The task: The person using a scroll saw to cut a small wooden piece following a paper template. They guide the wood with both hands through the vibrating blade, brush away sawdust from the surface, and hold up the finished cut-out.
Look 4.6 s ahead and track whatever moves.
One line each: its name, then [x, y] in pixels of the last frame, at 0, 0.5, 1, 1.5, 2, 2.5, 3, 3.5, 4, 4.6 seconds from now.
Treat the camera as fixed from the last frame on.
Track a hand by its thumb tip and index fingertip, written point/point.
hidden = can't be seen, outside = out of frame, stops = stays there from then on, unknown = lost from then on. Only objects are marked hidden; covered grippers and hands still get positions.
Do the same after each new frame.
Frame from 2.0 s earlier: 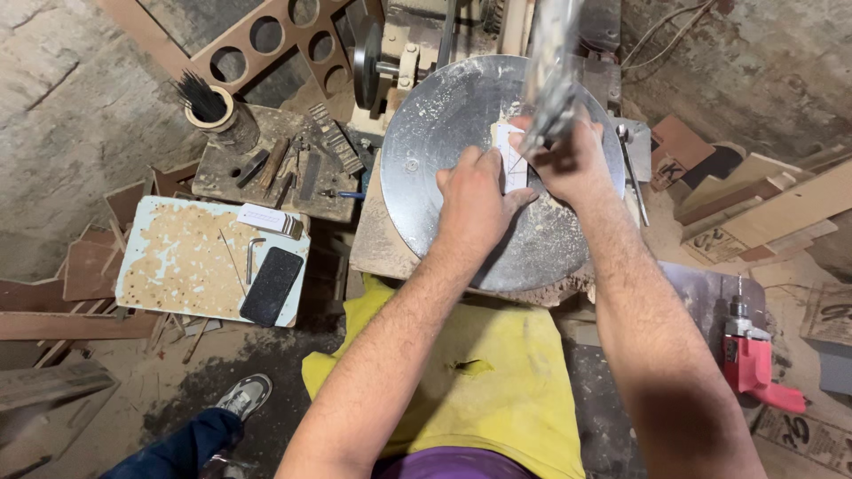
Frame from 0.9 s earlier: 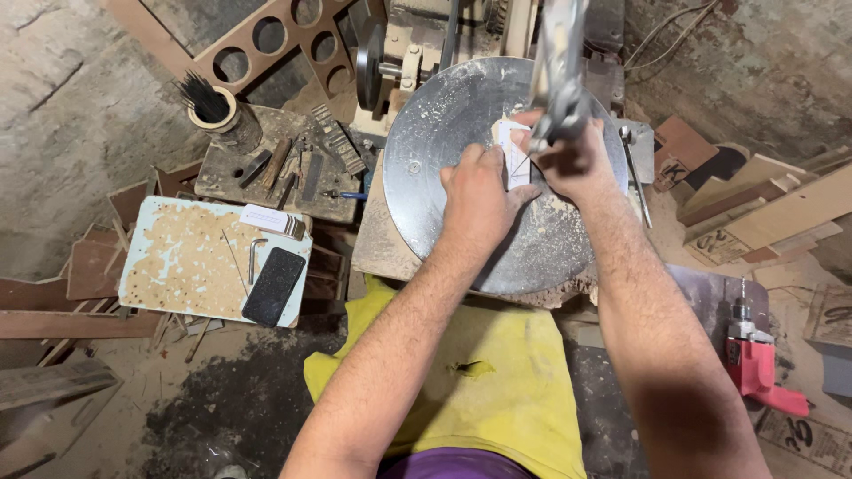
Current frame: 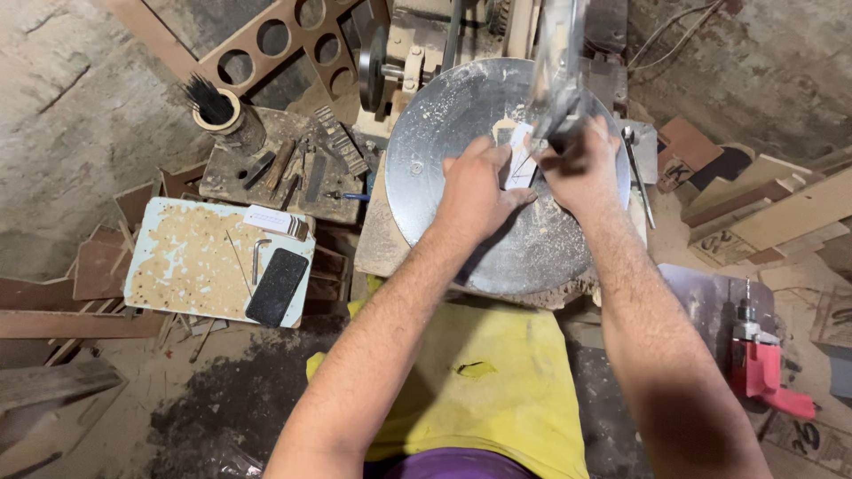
small wooden piece with white paper template: [520, 157] [523, 173] [522, 177] [524, 175] [522, 172] [521, 171] [516, 180] [511, 166] [507, 171] [515, 170]
left hand: [535, 201]/[514, 165] [529, 210]/[531, 163] [529, 209]/[525, 165] [524, 207]/[517, 168] [523, 206]/[514, 168] [526, 203]/[513, 165] [527, 210]/[506, 192] [530, 196]/[497, 186] stops
right hand: [542, 160]/[558, 127] [558, 165]/[566, 157] [549, 175]/[556, 141] [542, 170]/[551, 159] [545, 167]/[569, 147] [551, 171]/[551, 166] [552, 181]/[540, 161] [552, 111]/[517, 98] [526, 153]/[514, 119] [544, 166]/[542, 129]

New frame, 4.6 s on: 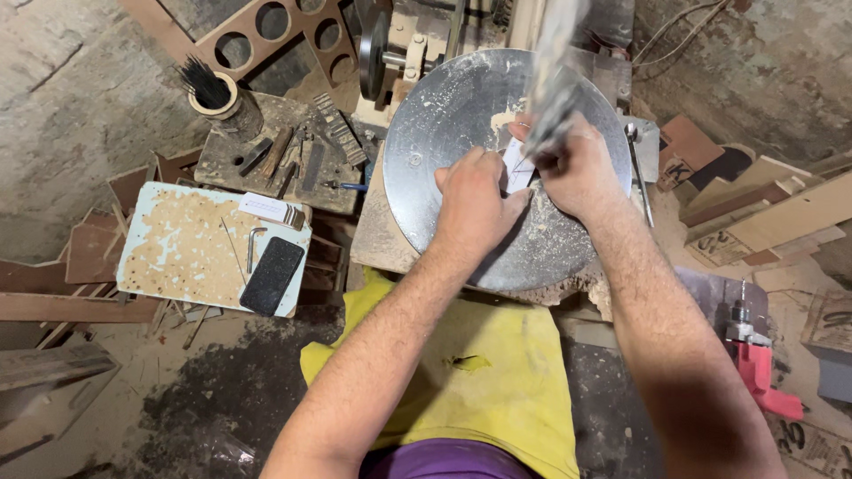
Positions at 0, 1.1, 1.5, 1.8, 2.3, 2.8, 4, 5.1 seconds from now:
left hand: [526, 197]/[501, 183] [522, 201]/[508, 173] [525, 199]/[513, 168] [526, 197]/[512, 169] [523, 200]/[500, 182] [534, 196]/[504, 190] [518, 202]/[499, 188] [513, 197]/[500, 176]
right hand: [547, 162]/[546, 124] [547, 166]/[557, 158] [556, 177]/[570, 142] [550, 160]/[547, 160] [540, 158]/[525, 135] [534, 152]/[501, 128] [543, 167]/[547, 150] [543, 169]/[552, 164]

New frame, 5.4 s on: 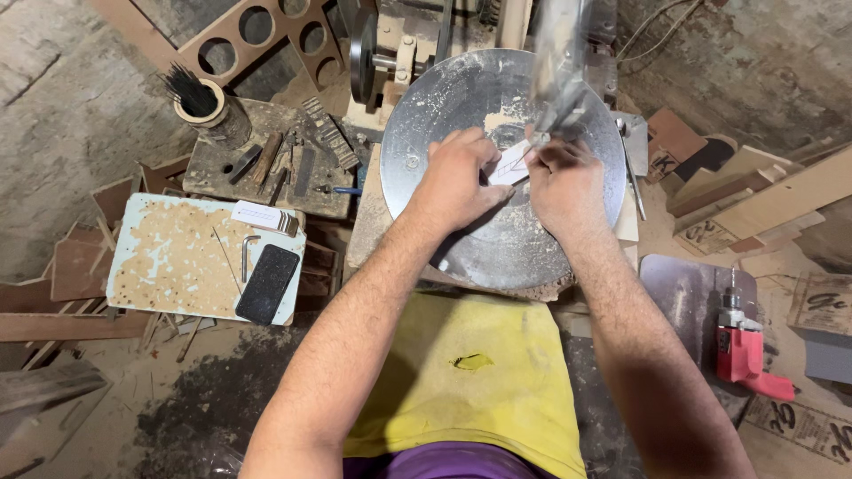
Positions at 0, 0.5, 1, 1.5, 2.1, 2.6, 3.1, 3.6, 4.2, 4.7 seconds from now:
left hand: [504, 195]/[495, 172] [511, 204]/[488, 190] [522, 204]/[491, 195] [517, 204]/[491, 193] [498, 202]/[483, 187] [497, 200]/[486, 177] [497, 198]/[489, 181] [499, 198]/[486, 181] [511, 212]/[489, 195] [527, 197]/[497, 191]
right hand: [532, 153]/[529, 139] [525, 166]/[517, 142] [524, 167]/[497, 128] [536, 170]/[528, 132] [530, 177]/[526, 151] [529, 179]/[530, 171] [528, 174]/[527, 162] [529, 173]/[525, 142] [532, 180]/[516, 149] [515, 158]/[490, 127]

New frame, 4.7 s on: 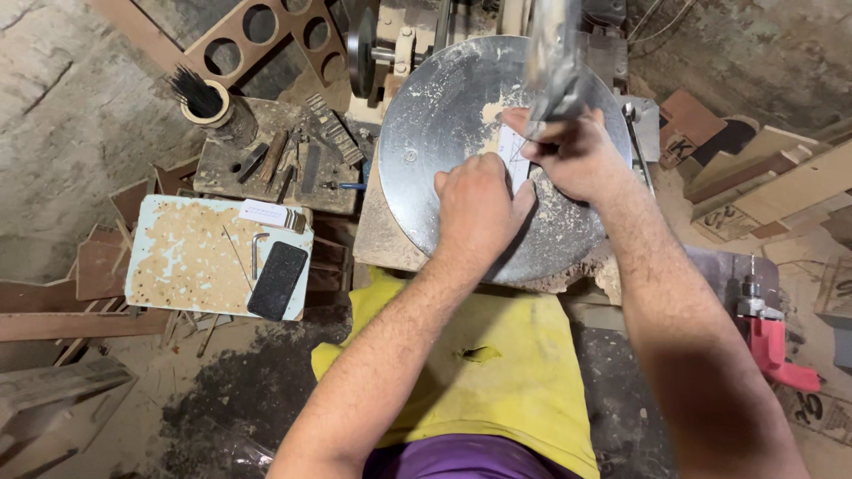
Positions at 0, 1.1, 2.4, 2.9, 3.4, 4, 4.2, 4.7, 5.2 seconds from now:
left hand: [529, 188]/[498, 182] [523, 198]/[494, 184] [507, 194]/[502, 156] [507, 186]/[503, 155] [507, 185]/[503, 155] [518, 201]/[493, 186] [532, 200]/[500, 187] [535, 203]/[500, 196] [523, 203]/[496, 195]
right hand: [516, 147]/[489, 116] [524, 162]/[517, 138] [530, 174]/[541, 158] [530, 168]/[536, 147] [529, 169]/[538, 154] [529, 172]/[527, 151] [532, 164]/[551, 124] [531, 171]/[509, 143] [526, 175]/[523, 158]

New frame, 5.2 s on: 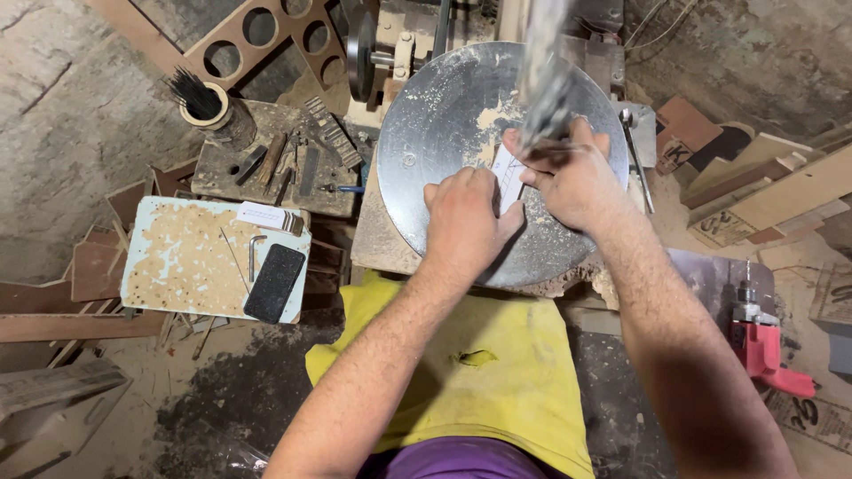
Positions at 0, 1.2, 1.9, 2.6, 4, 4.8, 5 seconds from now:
left hand: [518, 208]/[491, 199] [497, 204]/[494, 165] [496, 200]/[494, 164] [508, 209]/[486, 194] [520, 210]/[492, 189] [515, 210]/[490, 194] [513, 210]/[488, 195]
right hand: [522, 180]/[518, 163] [523, 181]/[530, 168] [522, 179]/[527, 156] [521, 180]/[521, 159] [525, 177]/[516, 150] [515, 182]/[507, 147] [518, 183]/[516, 147]

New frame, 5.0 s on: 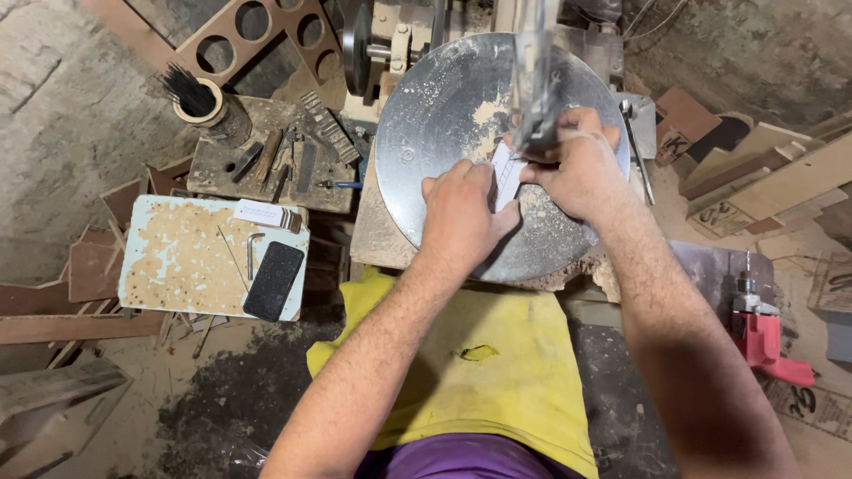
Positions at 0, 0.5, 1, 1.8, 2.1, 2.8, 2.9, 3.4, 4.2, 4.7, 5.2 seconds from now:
left hand: [516, 209]/[491, 193] [487, 202]/[490, 160] [491, 200]/[497, 159] [493, 194]/[495, 157] [503, 204]/[491, 182] [486, 199]/[490, 162] [482, 199]/[487, 163] [520, 210]/[491, 191] [512, 220]/[482, 206] stops
right hand: [521, 181]/[518, 144] [516, 184]/[524, 158] [521, 181]/[527, 158] [519, 181]/[539, 166] [518, 181]/[522, 152] [516, 186]/[525, 157] [516, 188]/[531, 169] [517, 181]/[519, 139] [633, 181]/[645, 167] [642, 130]/[667, 109] outside/[541, 1]

